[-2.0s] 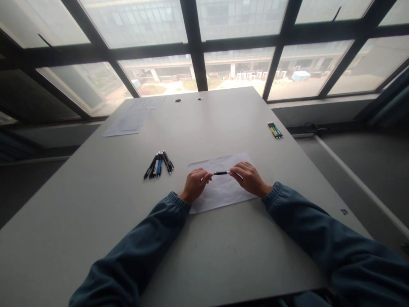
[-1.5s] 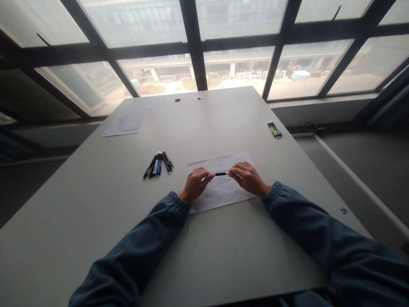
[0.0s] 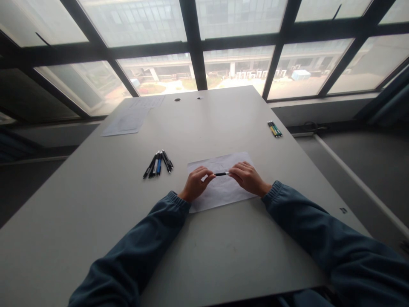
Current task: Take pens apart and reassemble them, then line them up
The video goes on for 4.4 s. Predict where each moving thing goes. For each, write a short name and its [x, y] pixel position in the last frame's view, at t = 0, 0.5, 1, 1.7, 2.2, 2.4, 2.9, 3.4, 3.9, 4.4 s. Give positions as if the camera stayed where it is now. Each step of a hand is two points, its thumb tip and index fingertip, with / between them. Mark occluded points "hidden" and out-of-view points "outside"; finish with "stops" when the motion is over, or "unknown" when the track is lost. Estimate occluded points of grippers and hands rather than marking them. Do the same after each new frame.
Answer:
black and white pen: [226, 174] [225, 172] [225, 173] [241, 165] [246, 174] [247, 172] [243, 163] [246, 167] [244, 168] [243, 168]
left hand: [215, 177]/[213, 177] [214, 175]/[213, 174] [213, 175]/[212, 173] [200, 168]/[204, 165] [198, 165]/[200, 163] [202, 168]/[205, 166] [213, 177]/[216, 172] stops
right hand: [230, 175]/[229, 175] [229, 177]/[229, 174] [229, 176]/[230, 176] [246, 155]/[244, 160] [251, 153]/[253, 165] [251, 153]/[247, 160] [255, 151]/[238, 159] [230, 170]/[234, 173] stops

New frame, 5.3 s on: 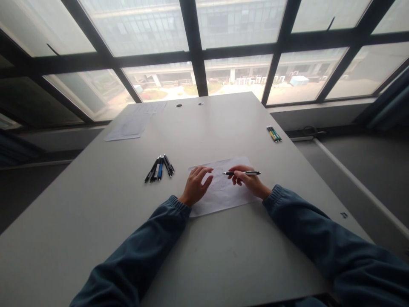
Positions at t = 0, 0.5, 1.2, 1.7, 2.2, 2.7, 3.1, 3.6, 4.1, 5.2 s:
black and white pen: [242, 173] [234, 177] [226, 172] [222, 169] [223, 171] [228, 167] [265, 144] [270, 140] [268, 135] [269, 134]
left hand: [212, 177]/[214, 172] [218, 183]/[218, 181] [213, 177]/[214, 175] [209, 173]/[209, 170] [209, 173]/[211, 170] [208, 172]/[207, 163] [205, 170]/[207, 166] [208, 174]/[213, 170] [209, 176]/[213, 172] [209, 177]/[214, 173]
right hand: [234, 171]/[231, 172] [229, 178]/[229, 180] [243, 163]/[234, 168] [239, 167]/[236, 165] [241, 171]/[238, 172] [247, 169]/[245, 171] [276, 151]/[275, 152] [276, 149]/[275, 150] [274, 144]/[274, 145] [272, 142]/[273, 144]

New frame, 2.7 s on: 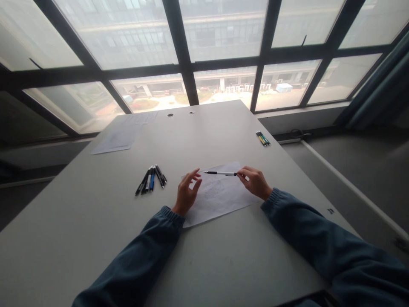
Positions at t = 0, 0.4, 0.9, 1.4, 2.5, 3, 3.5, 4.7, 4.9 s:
black and white pen: [221, 173] [255, 148] [260, 144] [258, 140] stops
left hand: [201, 180]/[200, 171] [199, 178]/[200, 174] [202, 182]/[206, 178] [203, 184]/[207, 180] stops
right hand: [240, 174]/[238, 176] [266, 154]/[265, 156] [266, 153]/[266, 154] [264, 148]/[264, 149] stops

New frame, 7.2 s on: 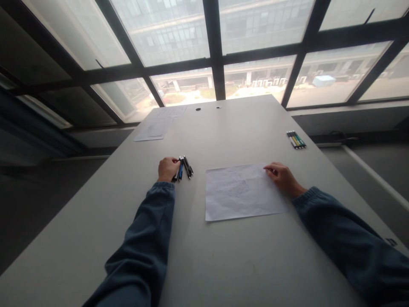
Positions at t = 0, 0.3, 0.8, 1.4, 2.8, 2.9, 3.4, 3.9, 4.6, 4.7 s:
black-grip pen with white label: [177, 169] [176, 166] [224, 169] [242, 174] stops
left hand: [180, 162]/[178, 161] [178, 158]/[176, 157] [219, 166]/[215, 164] [229, 177]/[227, 174] stops
right hand: [268, 171]/[264, 171] [268, 170]/[264, 171] [257, 177]/[253, 175] [259, 175]/[257, 173] [260, 173]/[260, 172] stops

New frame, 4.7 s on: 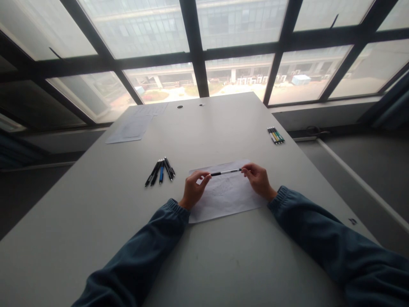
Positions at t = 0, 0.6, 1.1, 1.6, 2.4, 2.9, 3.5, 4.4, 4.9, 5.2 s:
left hand: [211, 176]/[210, 177] [210, 176]/[210, 180] [210, 176]/[210, 182] [209, 176]/[209, 183] [209, 175]/[210, 185] [209, 175]/[210, 186] [208, 176]/[209, 186] [214, 181]/[214, 180] [214, 183]/[209, 190] [211, 183]/[211, 190]
right hand: [242, 169]/[242, 170] [243, 169]/[242, 172] [242, 169]/[243, 174] [242, 169]/[243, 175] [243, 169]/[244, 175] [243, 169]/[244, 177] [239, 175]/[236, 172] [239, 174]/[238, 177] stops

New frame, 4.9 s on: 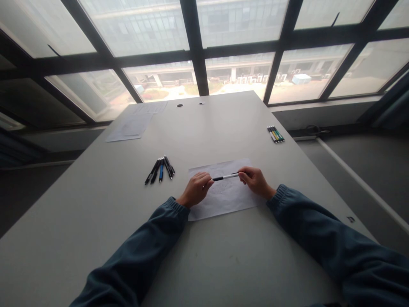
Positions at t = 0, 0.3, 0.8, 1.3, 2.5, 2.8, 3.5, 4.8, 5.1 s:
black-grip pen with white label: [226, 177] [226, 176] [227, 172] [227, 174] [227, 173] [226, 173] [226, 178] [244, 161] [241, 160]
left hand: [213, 182]/[209, 188] [211, 181]/[210, 188] [212, 178]/[212, 176] [212, 178]/[211, 178] [211, 178]/[212, 176] [210, 178]/[212, 175] [210, 178]/[213, 175] [205, 172]/[206, 172] [208, 173]/[208, 173]
right hand: [238, 174]/[238, 177] [238, 174]/[237, 174] [240, 171]/[239, 172] [239, 173]/[238, 173] [240, 171]/[238, 171] [239, 173]/[238, 172] [235, 177]/[231, 177] [253, 161]/[250, 160] [248, 161]/[246, 159]

